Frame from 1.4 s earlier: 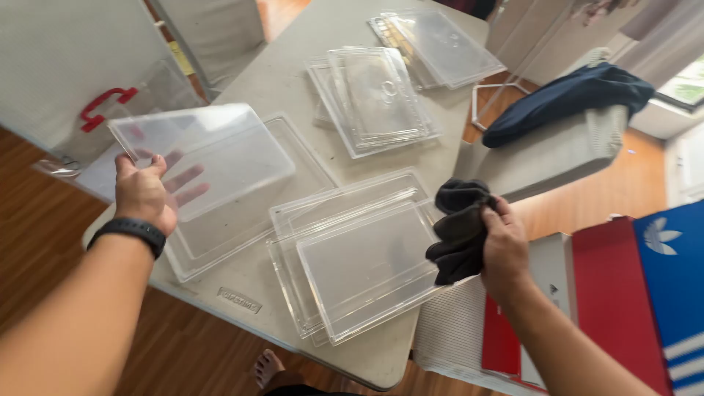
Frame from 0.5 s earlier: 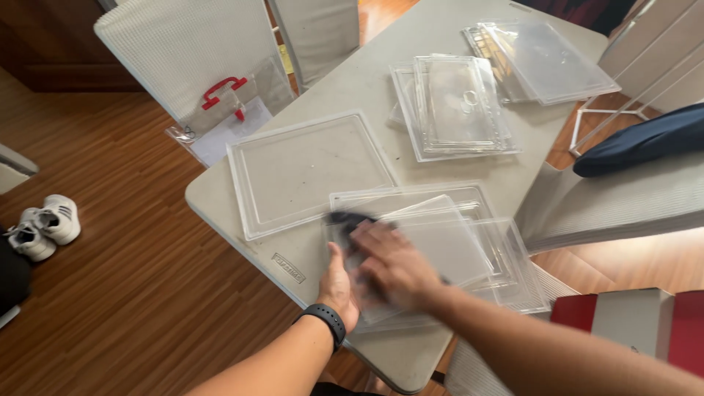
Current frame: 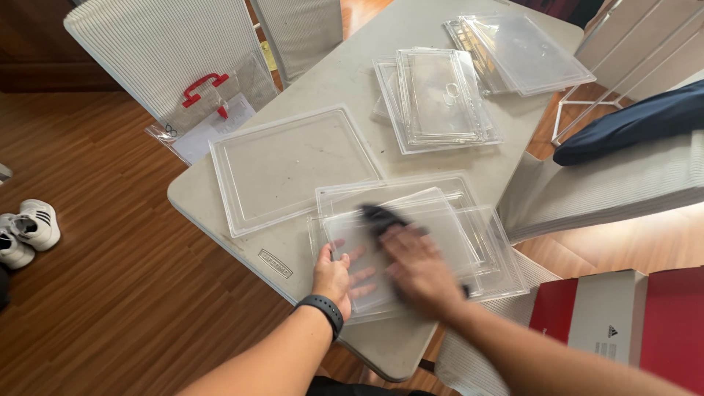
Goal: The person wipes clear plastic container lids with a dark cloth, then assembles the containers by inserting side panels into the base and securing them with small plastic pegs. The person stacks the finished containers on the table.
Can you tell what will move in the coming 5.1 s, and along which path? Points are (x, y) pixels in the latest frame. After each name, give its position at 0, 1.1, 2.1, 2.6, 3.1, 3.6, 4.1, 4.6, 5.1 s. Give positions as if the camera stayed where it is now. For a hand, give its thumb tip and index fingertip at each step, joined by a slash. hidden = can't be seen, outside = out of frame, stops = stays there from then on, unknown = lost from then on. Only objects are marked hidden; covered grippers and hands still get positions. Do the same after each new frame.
dark cloth: (391, 231) (450, 251) (548, 260) (495, 297) (525, 259) (513, 265) (533, 244) (323, 232) (397, 204)
small frosted plastic panel: (398, 253) (415, 276) (401, 269) (380, 256) (388, 230) stops
large clear plastic panel: (295, 168) (295, 168) (295, 168) (295, 168) (295, 168) (223, 184) (314, 165) (388, 219) (392, 219)
stack of clear plastic panels: (416, 244) (416, 244) (416, 244) (395, 236) (403, 210) (392, 205) (371, 226) stops
left hand: (344, 256)/(345, 242) (350, 262)/(362, 258) (355, 261)/(340, 245) (351, 267)/(304, 242) (325, 226)/(283, 214) (165, 217)/(170, 218) (228, 229)/(230, 211) (304, 251)/(329, 252) (329, 254)/(336, 245)
right hand: (396, 270)/(392, 238) (441, 261)/(441, 251) (555, 257)/(544, 241) (485, 259)/(494, 263) (516, 222)/(524, 228) (502, 227)/(507, 232) (540, 208)/(537, 211) (320, 294)/(313, 258) (367, 233)/(371, 211)

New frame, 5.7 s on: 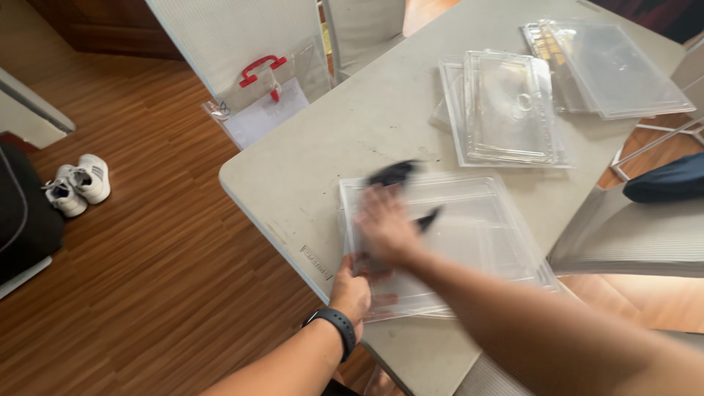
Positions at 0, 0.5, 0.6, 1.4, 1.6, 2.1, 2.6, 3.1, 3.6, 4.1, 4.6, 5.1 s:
dark cloth: (396, 192) (478, 218) (451, 244) outside (374, 252) (508, 223) (505, 195) (439, 210) (460, 246) (480, 281) stops
small frosted plastic panel: (439, 259) (439, 259) (439, 259) (439, 259) (439, 259) (439, 259) (439, 259) (439, 259) (439, 259) (340, 312) (299, 153) (354, 58)
large clear plastic panel: (440, 247) (411, 249) (430, 253) (427, 238) (440, 263) (413, 254) (423, 258) (427, 269) (415, 248) (328, 279) (306, 136) (368, 40)
stack of clear plastic panels: (442, 255) (442, 255) (442, 255) (442, 255) (442, 255) (442, 255) (442, 255) (442, 255) (438, 291) (354, 299) (313, 140) (370, 33)
clear door panel with handle: (509, 107) (509, 107) (509, 107) (509, 107) (509, 107) (509, 107) (509, 107) (509, 107) (509, 107) (509, 107) (509, 107) (492, 94)
stack of clear plastic panels: (502, 116) (502, 116) (502, 116) (502, 116) (502, 116) (502, 116) (502, 116) (502, 116) (502, 116) (502, 116) (502, 116) (487, 104)
left hand: (362, 263)/(366, 253) (347, 262)/(354, 254) (350, 258)/(358, 250) (342, 209)/(354, 202) (348, 251)/(370, 251) (345, 253)/(367, 255) (353, 252)/(373, 253) (354, 256)/(372, 261) (349, 255)/(307, 244) (255, 302)/(253, 302) (245, 158)/(247, 165) (303, 76)/(302, 84)
right hand: (370, 227)/(368, 212) (455, 274)/(463, 233) (454, 310)/(446, 265) outside (366, 315)/(362, 288) (488, 252)/(510, 237) (482, 213)/(490, 199) (451, 237)/(453, 209) (476, 268)/(506, 247) (424, 258)/(426, 247) (506, 132)/(531, 121) (510, 93)/(541, 97)

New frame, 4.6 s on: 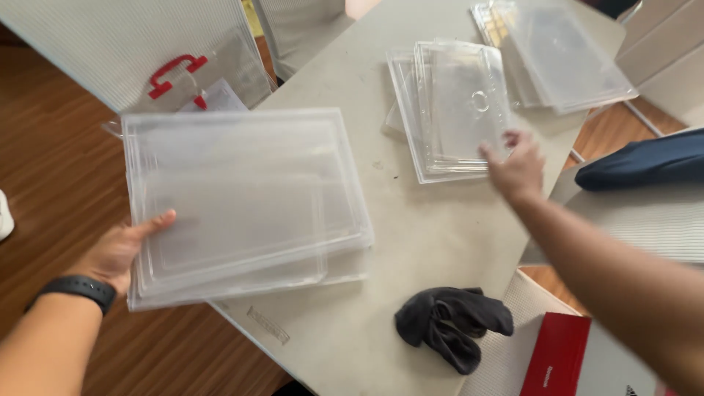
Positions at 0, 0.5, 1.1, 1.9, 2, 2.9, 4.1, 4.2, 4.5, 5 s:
dark cloth: (451, 324) (451, 324) (451, 324) (451, 324) (451, 324) (504, 336) (434, 298) (430, 295) (436, 290) (362, 276)
small frosted plastic panel: (229, 236) (295, 118) (354, 87) (416, 133) (419, 134) hidden hidden hidden hidden hidden
large clear plastic panel: (244, 192) (310, 60) (372, 41) (446, 107) (449, 108) (440, 140) stops
stack of clear plastic panels: (248, 215) (311, 73) (373, 58) (439, 127) (441, 129) (428, 165) stops
clear door panel with handle: (463, 106) (468, 105) (356, 222) (343, 244) (343, 244) (335, 276) (356, 321) (349, 321) (359, 315) (363, 312)
stack of clear plastic panels: (449, 118) (464, 118) (347, 224) (346, 222) (347, 222) outside stops
left hand: (172, 215)/(180, 214) (237, 103)/(241, 106) (306, 66)/(314, 81) (393, 104)/(385, 114) (396, 103)/(380, 102) (266, 272)/(224, 237) (303, 308)/(277, 283) (299, 316)/(250, 283) (283, 319)/(246, 309) (249, 295)/(263, 276)
right hand: (483, 150)/(509, 136) (485, 100)/(517, 103) (389, 180)/(410, 159) (353, 241)/(378, 206) (353, 243)/(378, 207) (526, 332)/(520, 323) (419, 343)/(428, 300) (414, 345)/(422, 302) (424, 335)/(432, 293) (330, 300)/(338, 257)

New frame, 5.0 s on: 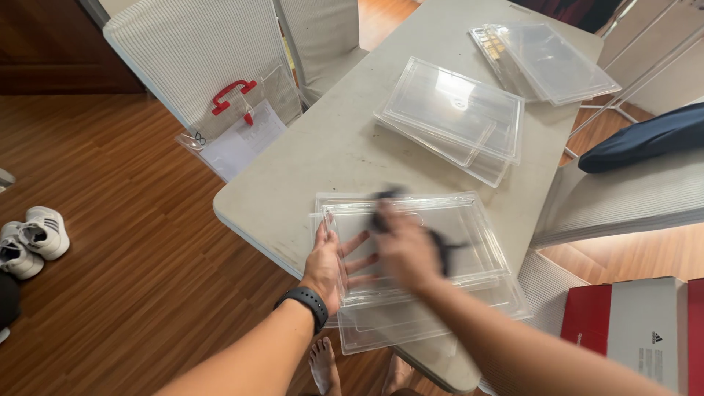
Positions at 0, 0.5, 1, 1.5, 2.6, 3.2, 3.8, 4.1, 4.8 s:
dark cloth: (405, 231) (451, 241) (532, 221) (572, 231) (369, 275) (505, 252) (471, 248) (476, 229) (452, 235)
clear door panel with handle: (412, 246) (416, 252) (436, 198) (420, 262) (420, 263) (280, 172) (303, 187) stops
long frosted plastic panel: hidden hidden (429, 260) (429, 260) (429, 260) (429, 260) (429, 260) (428, 262) (431, 277)
left hand: (327, 230)/(330, 226) (340, 235)/(337, 224) (342, 200)/(350, 179) (341, 264)/(338, 237) (340, 267)/(359, 268) (220, 196)/(233, 193) (343, 261)/(322, 266) (342, 245)/(338, 237) (332, 252)/(344, 246)
right hand: (385, 240)/(387, 210) (427, 243)/(433, 220) (532, 187)/(524, 197) (587, 203)/(560, 207) (385, 297)/(381, 272) (515, 241)/(507, 226) (460, 274)/(473, 242) (471, 247)/(480, 220) (436, 258)/(440, 232)

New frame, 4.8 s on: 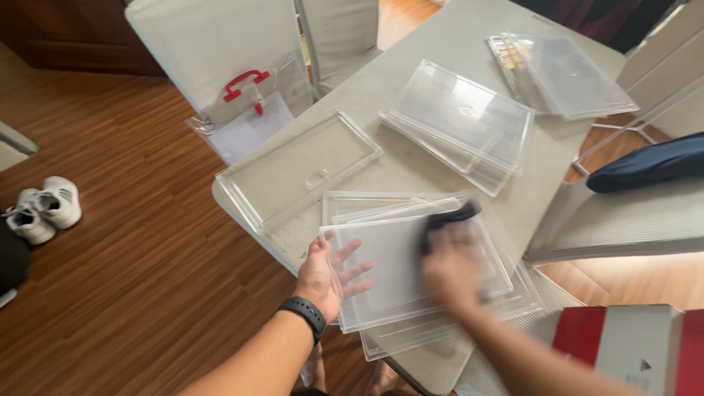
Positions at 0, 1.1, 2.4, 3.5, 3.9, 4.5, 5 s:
dark cloth: (449, 233) (531, 268) (385, 252) (497, 248) (489, 252) (419, 255) (362, 248)
long frosted plastic panel: (409, 267) (438, 293) (397, 248) (321, 173) stops
small frosted plastic panel: hidden (414, 251) (414, 251) (414, 251) (418, 257) (452, 267) (436, 270)
left hand: (321, 237)/(334, 233) (325, 288)/(324, 273) (315, 224)/(325, 210) (412, 281)/(363, 258) (414, 249)/(363, 259) (378, 240)/(394, 237) (352, 239)/(385, 246)
right hand: (427, 254)/(433, 227) (538, 260)/(519, 252) (416, 289)/(405, 256) (469, 288)/(480, 249) (484, 294)/(480, 262) (414, 298)/(414, 263) (376, 285)/(371, 253)

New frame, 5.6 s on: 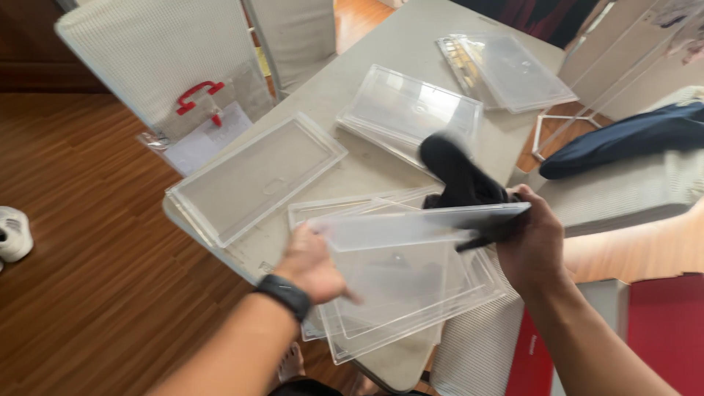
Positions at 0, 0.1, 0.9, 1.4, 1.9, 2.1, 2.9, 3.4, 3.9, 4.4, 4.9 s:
dark cloth: (468, 192) (486, 194) (343, 251) (345, 258) (489, 252) (476, 260) (361, 216) (337, 259) (325, 296) (540, 204) (463, 211)
small frosted plastic panel: (418, 227) (417, 235) (394, 279) (381, 278) (265, 165) (273, 181) stops
large clear plastic panel: (401, 275) (401, 275) (401, 275) (401, 275) (401, 275) (401, 275) (400, 273) (391, 276) (394, 279) (419, 196) (405, 266)
left hand: (331, 223)/(359, 227) (332, 232)/(363, 237) (319, 269)/(344, 264) (319, 270)/(333, 262) (216, 169)/(222, 164) (236, 211)/(208, 205) (317, 248)/(330, 241) (299, 246)/(312, 241) (303, 257)/(311, 247) (310, 204)/(286, 173) (334, 257)/(335, 246)
right hand: (525, 190)/(506, 194) (525, 188)/(506, 193) (351, 294)/(348, 259) (362, 308)/(359, 274) (498, 232)/(504, 218) (480, 250)/(484, 231) (376, 250)/(369, 235) (360, 286)/(353, 256) (337, 359)/(332, 316) (546, 205)/(552, 188) (469, 229)/(457, 222)

